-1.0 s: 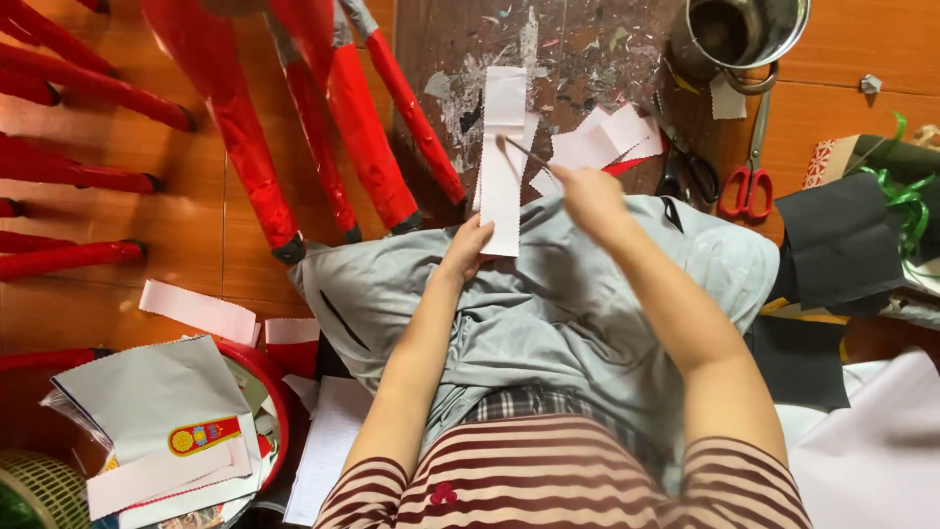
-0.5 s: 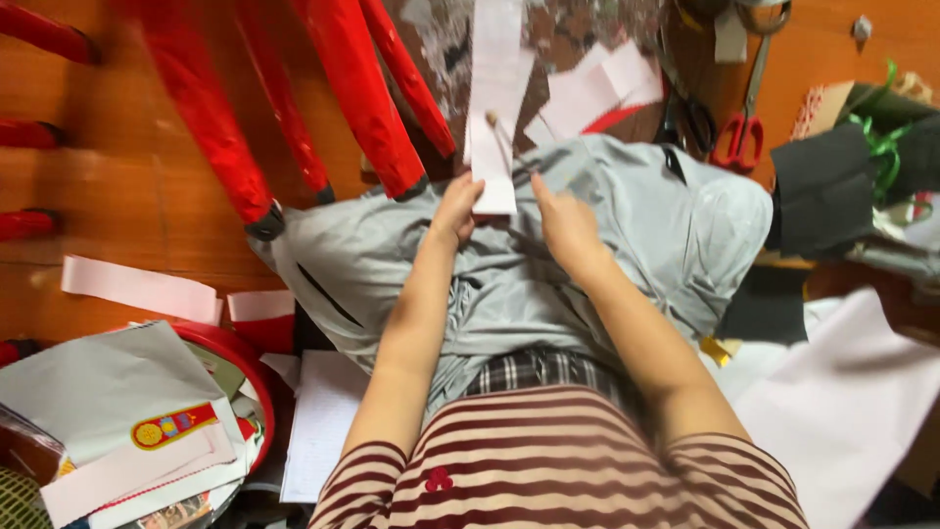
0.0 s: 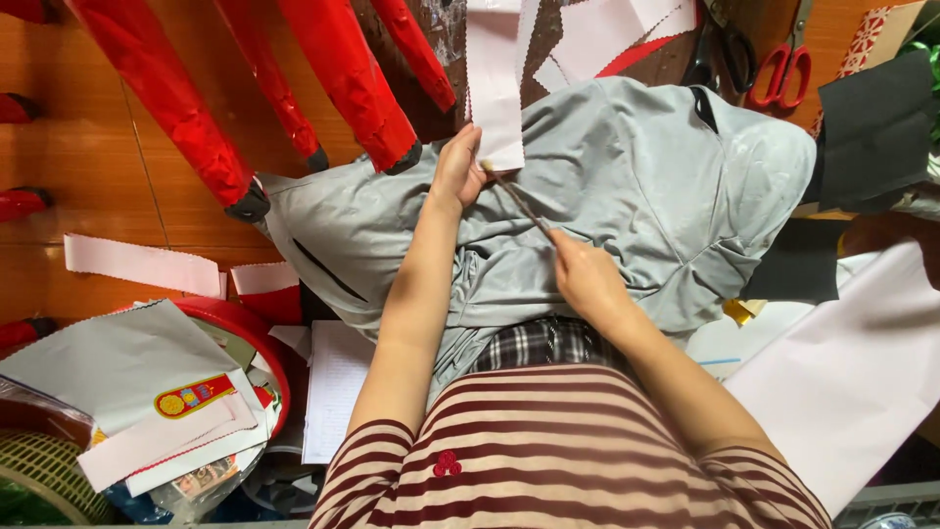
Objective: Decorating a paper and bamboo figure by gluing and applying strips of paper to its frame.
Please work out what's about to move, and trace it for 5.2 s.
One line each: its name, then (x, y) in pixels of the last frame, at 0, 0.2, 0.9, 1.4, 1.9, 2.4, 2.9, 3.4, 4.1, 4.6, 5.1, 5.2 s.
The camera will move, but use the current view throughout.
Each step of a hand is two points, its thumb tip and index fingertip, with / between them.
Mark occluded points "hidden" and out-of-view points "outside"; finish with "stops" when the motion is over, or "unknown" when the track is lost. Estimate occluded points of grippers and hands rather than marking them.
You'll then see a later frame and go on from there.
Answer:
red paper and bamboo horse figure: (250, 51) (250, 51) (250, 51) (250, 51) (250, 51) outside outside outside outside outside outside outside
red paper strip with white back: (496, 85) (492, 84) (493, 84) (497, 111) (515, 94) (597, 99) (546, 61) outside outside outside outside outside
thin glue brush: (523, 204) (555, 185) outside outside outside stops
left hand: (478, 128)/(496, 118) (477, 128)/(496, 120) (481, 161)/(498, 150) (486, 179)/(504, 168) (514, 138)/(523, 109) (317, 95)/(377, 55) (430, 148)/(388, 93) (283, 24)/outside outside outside outside outside
right hand: (562, 251)/(555, 230) (590, 237)/(585, 214) (543, 73)/(533, 29) outside (608, 92)/(583, 105) (650, 103)/(649, 98) (572, 56)/(569, 45) outside outside outside (264, 29)/outside (267, 20)/outside

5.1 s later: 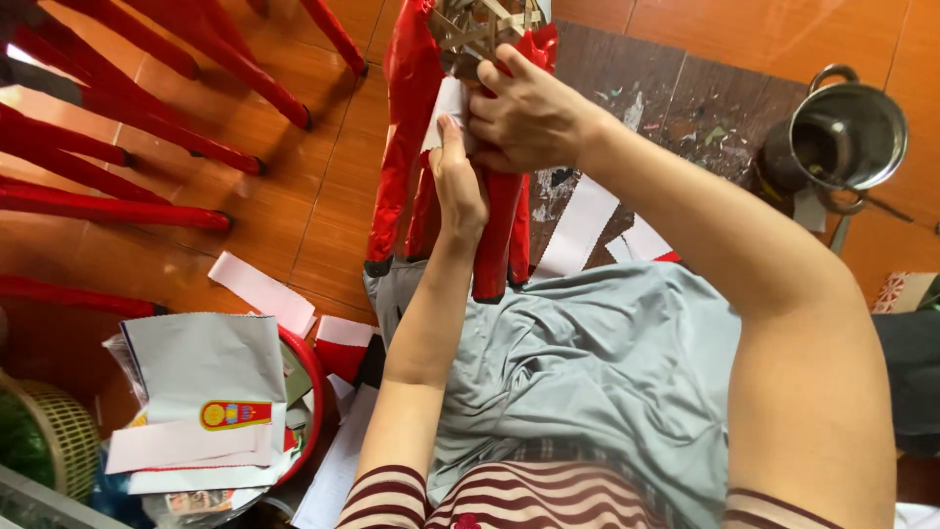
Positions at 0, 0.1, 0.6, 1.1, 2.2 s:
red paper and bamboo horse figure: (463, 88) (462, 85) (446, 85) (444, 75) (447, 73)
red paper strip with white back: (454, 109) (452, 110) (511, 66) (501, 57) (487, 73)
left hand: (443, 119)/(468, 106) (443, 118)/(467, 103) (502, 113)/(500, 63) (518, 129)/(507, 50) (406, 163)/(349, 105)
right hand: (469, 151)/(483, 116) (471, 146)/(491, 119) (530, 128)/(516, 90) (521, 65)/(517, 73) (514, 188)/(526, 147)

